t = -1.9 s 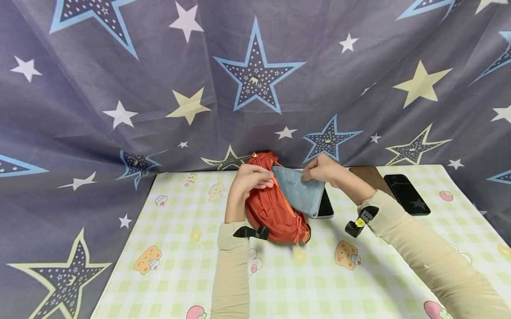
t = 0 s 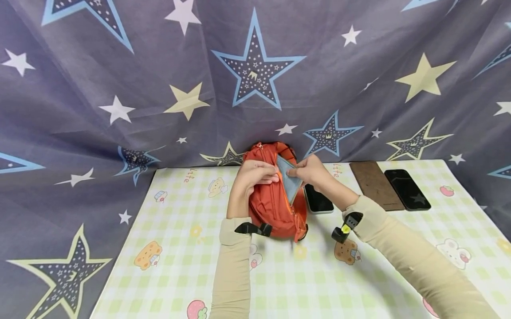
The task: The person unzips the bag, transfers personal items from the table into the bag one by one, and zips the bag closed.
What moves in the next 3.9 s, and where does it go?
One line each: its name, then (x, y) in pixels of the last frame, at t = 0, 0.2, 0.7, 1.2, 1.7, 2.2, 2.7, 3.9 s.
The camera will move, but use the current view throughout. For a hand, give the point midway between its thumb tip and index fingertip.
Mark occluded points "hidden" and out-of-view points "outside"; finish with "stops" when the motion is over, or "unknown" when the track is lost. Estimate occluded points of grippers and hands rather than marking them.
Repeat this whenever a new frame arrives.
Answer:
light blue pouch: (290, 182) (288, 181) (289, 186) (290, 189) (290, 193) (288, 194) (288, 189) (286, 181)
right hand: (282, 176) (283, 176) (279, 184) (279, 186) (278, 189) (277, 189) (278, 183) (282, 196)

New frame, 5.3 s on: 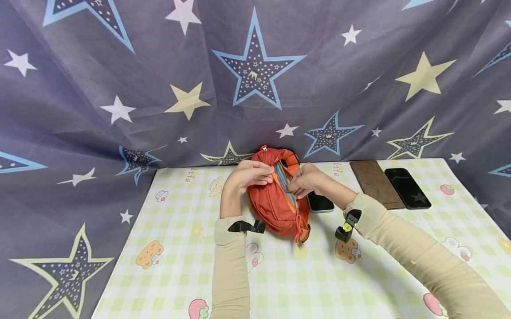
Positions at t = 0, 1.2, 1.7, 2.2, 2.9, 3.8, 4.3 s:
right hand: (281, 189) (336, 149) (358, 154) (363, 162) (359, 165) stops

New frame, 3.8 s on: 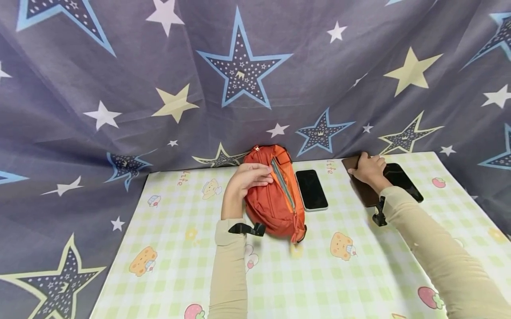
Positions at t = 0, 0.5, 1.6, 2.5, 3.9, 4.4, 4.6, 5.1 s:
brown leather wallet: (364, 186) (362, 185) (360, 184) (363, 175) (349, 172) (333, 163) (325, 163) (318, 163)
right hand: (349, 162) (351, 160) (349, 159) (356, 157) (352, 165) (336, 160) (330, 160) (322, 158)

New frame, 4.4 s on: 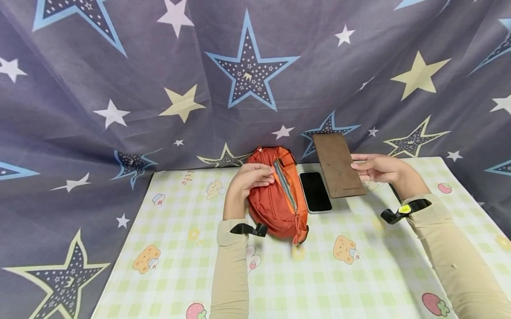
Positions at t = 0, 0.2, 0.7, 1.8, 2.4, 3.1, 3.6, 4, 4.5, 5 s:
brown leather wallet: (339, 165) (331, 165) (324, 164) (312, 185) (308, 188) (304, 189) (306, 184) (302, 185) (297, 186) (293, 184)
right hand: (341, 162) (335, 162) (327, 160) (309, 172) (301, 176) (290, 173) (305, 172) (299, 174) (296, 177) (290, 179)

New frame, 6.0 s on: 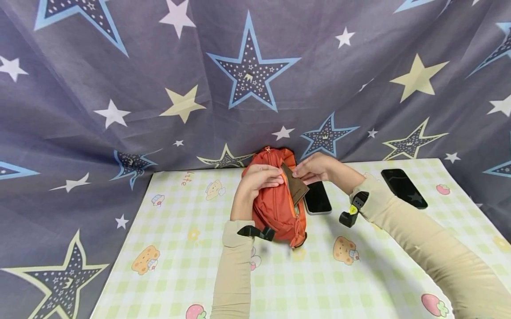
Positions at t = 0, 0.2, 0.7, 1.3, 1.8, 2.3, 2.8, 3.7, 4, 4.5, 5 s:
brown leather wallet: (295, 186) (294, 186) (293, 190) (292, 195) (291, 198) (291, 203) hidden hidden hidden hidden hidden
left hand: (276, 171) (276, 171) (276, 171) (276, 171) (275, 170) (276, 171) (276, 170) (268, 171) (269, 171) (276, 173) (264, 152)
right hand: (285, 175) (286, 176) (285, 180) (282, 183) (280, 185) (281, 189) (279, 191) (276, 188) (283, 194) (276, 212) (276, 215)

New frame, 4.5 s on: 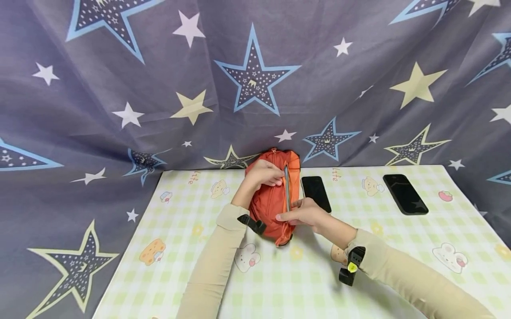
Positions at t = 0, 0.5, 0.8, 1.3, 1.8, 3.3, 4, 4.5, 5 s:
orange waist bag: (274, 198) (273, 196) (275, 196) (274, 199) (281, 188) (277, 174) (277, 179) (276, 181) (274, 184)
left hand: (278, 174) (267, 154) (267, 154) (262, 160) (237, 168) (231, 155) (232, 164) (231, 167) (230, 151)
right hand: (277, 211) (276, 214) (281, 216) (287, 213) (305, 185) (317, 169) (313, 168) (311, 171) (309, 177)

